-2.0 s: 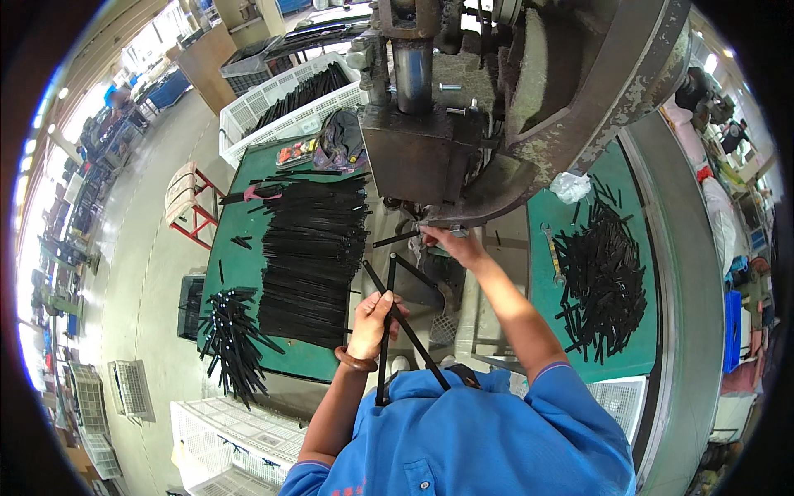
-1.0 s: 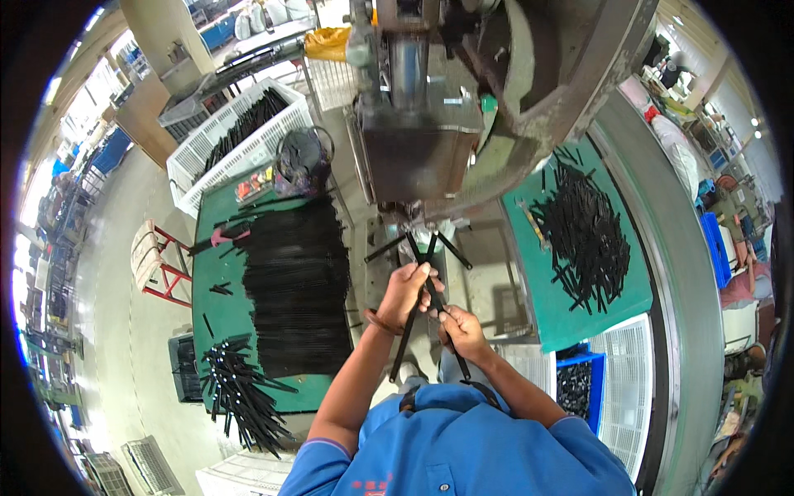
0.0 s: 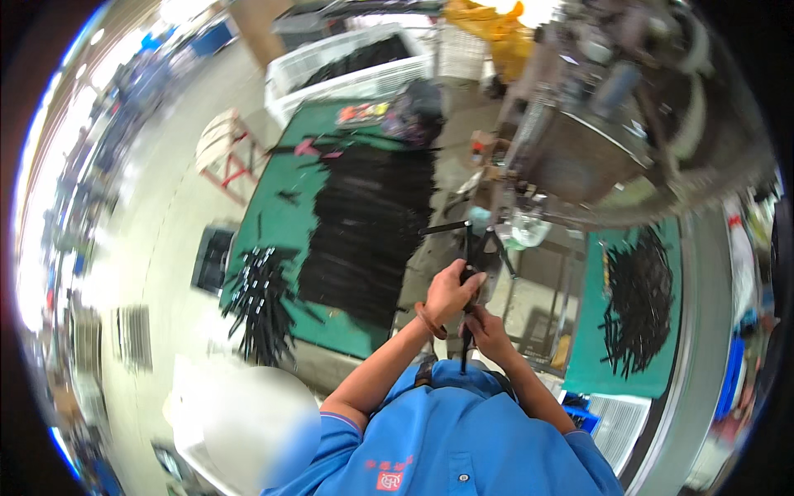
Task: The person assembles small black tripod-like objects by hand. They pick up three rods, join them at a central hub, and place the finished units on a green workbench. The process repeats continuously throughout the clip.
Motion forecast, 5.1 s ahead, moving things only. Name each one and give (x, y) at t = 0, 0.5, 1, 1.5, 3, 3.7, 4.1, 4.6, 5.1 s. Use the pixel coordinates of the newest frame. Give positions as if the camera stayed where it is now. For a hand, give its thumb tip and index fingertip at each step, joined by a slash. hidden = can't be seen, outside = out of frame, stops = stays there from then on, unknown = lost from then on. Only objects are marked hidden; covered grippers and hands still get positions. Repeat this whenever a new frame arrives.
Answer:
crossed black metal strip assembly: (466, 291) (237, 322) (246, 315) hidden hidden hidden hidden hidden hidden
long black metal strip: hidden hidden hidden (380, 277) (505, 271) (511, 267) stops
long black metal strip: hidden hidden hidden (386, 274) (485, 270) (462, 346) (480, 285) (517, 282) (511, 273)
left hand: (480, 275)/(467, 277) (243, 304)/(234, 297) (254, 306)/(246, 295) (311, 320)/(298, 307) (497, 243)/(504, 248) (455, 354)/(458, 353) (467, 287)/(479, 273) (514, 260)/(523, 251) (509, 264)/(521, 253)
right hand: (469, 317)/(462, 310) (390, 293)/(391, 279) (399, 293)/(401, 285) (412, 281)/(412, 278) (529, 198)/(531, 189) (503, 216)/(503, 220) (527, 262)/(525, 264) (518, 273)/(524, 276) (508, 277)/(514, 281)

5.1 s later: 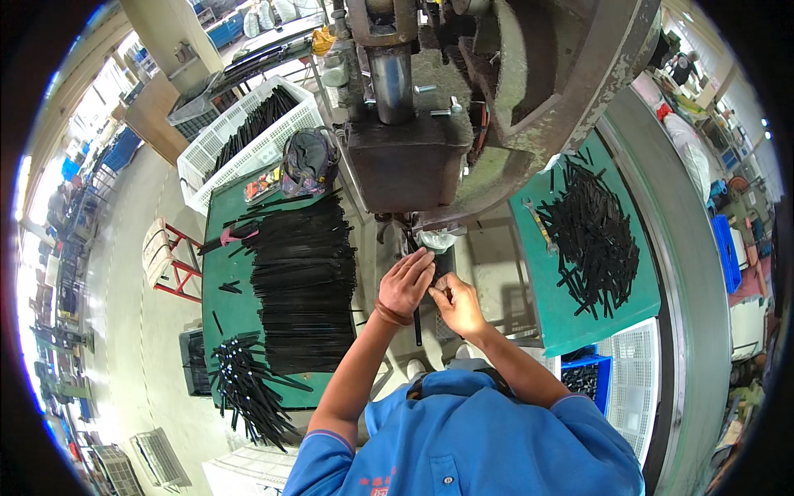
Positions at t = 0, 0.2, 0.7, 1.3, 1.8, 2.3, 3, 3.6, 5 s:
long black metal strip: (414, 293) (414, 293) (404, 299) (410, 305) (416, 311) (426, 310) (430, 313) (413, 316) (405, 321)
long black metal strip: (433, 284) (430, 278) (435, 285) (423, 290) (429, 308) (425, 307) (423, 312) (429, 307) (432, 304)
short black metal link: hidden hidden hidden hidden hidden hidden hidden (433, 249) (475, 311)
left hand: (427, 277)/(434, 262) (409, 289)/(393, 264) (411, 301)/(419, 301) (408, 264)/(421, 265) (407, 272)/(419, 273) (402, 268)/(414, 271) (396, 273)/(408, 273) (405, 271)/(417, 271) (412, 266)/(422, 271)
right hand: (433, 288)/(440, 290) (433, 290)/(439, 291) (432, 287)/(440, 291) (440, 327)/(446, 323) (437, 262)/(442, 261) (397, 229)/(408, 230) (565, 285)/(570, 279) (423, 252)/(424, 250) (473, 301)/(474, 308)

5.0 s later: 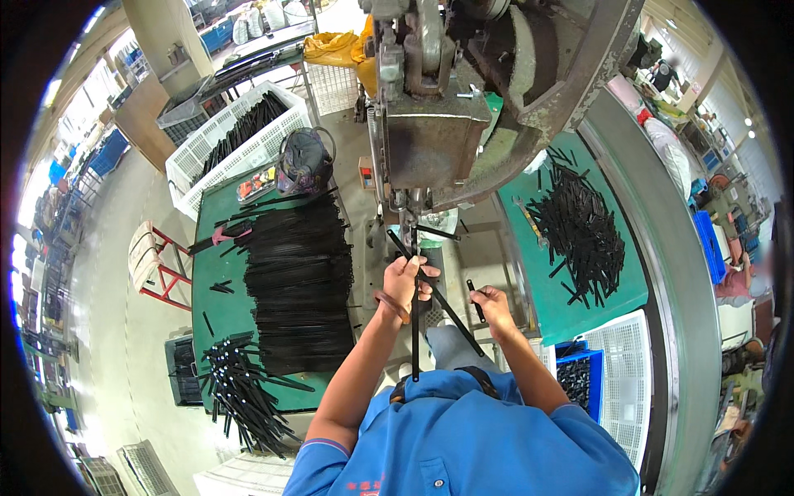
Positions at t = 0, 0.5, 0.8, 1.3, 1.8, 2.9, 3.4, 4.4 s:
long black metal strip: (414, 305) (358, 338) (360, 352) (354, 359) (374, 350) (416, 300) (415, 306) (346, 412)
long black metal strip: (435, 293) (378, 329) (377, 343) (370, 352) (391, 348) (438, 295) (438, 300) (349, 403)
short black metal link: (435, 232) (369, 262) (359, 280) (351, 285) (368, 273) (455, 239) (458, 239) (314, 347)
short black metal link: (475, 300) (424, 252) (410, 249) (381, 243) (381, 243) (389, 239) (390, 240) (281, 384)
left hand: (415, 256)/(424, 261) (347, 297)/(360, 298) (342, 315)/(355, 314) (335, 317)/(347, 315) (355, 312)/(364, 307) (428, 257)/(438, 263) (431, 265)/(438, 270) (320, 393)/(320, 384)
right hand: (472, 292)/(473, 299) (420, 243)/(424, 247) (409, 237)/(412, 246) (420, 224)/(417, 224) (403, 229)/(404, 229) (441, 312)/(441, 317) (439, 311)/(436, 316) (355, 413)/(355, 413)

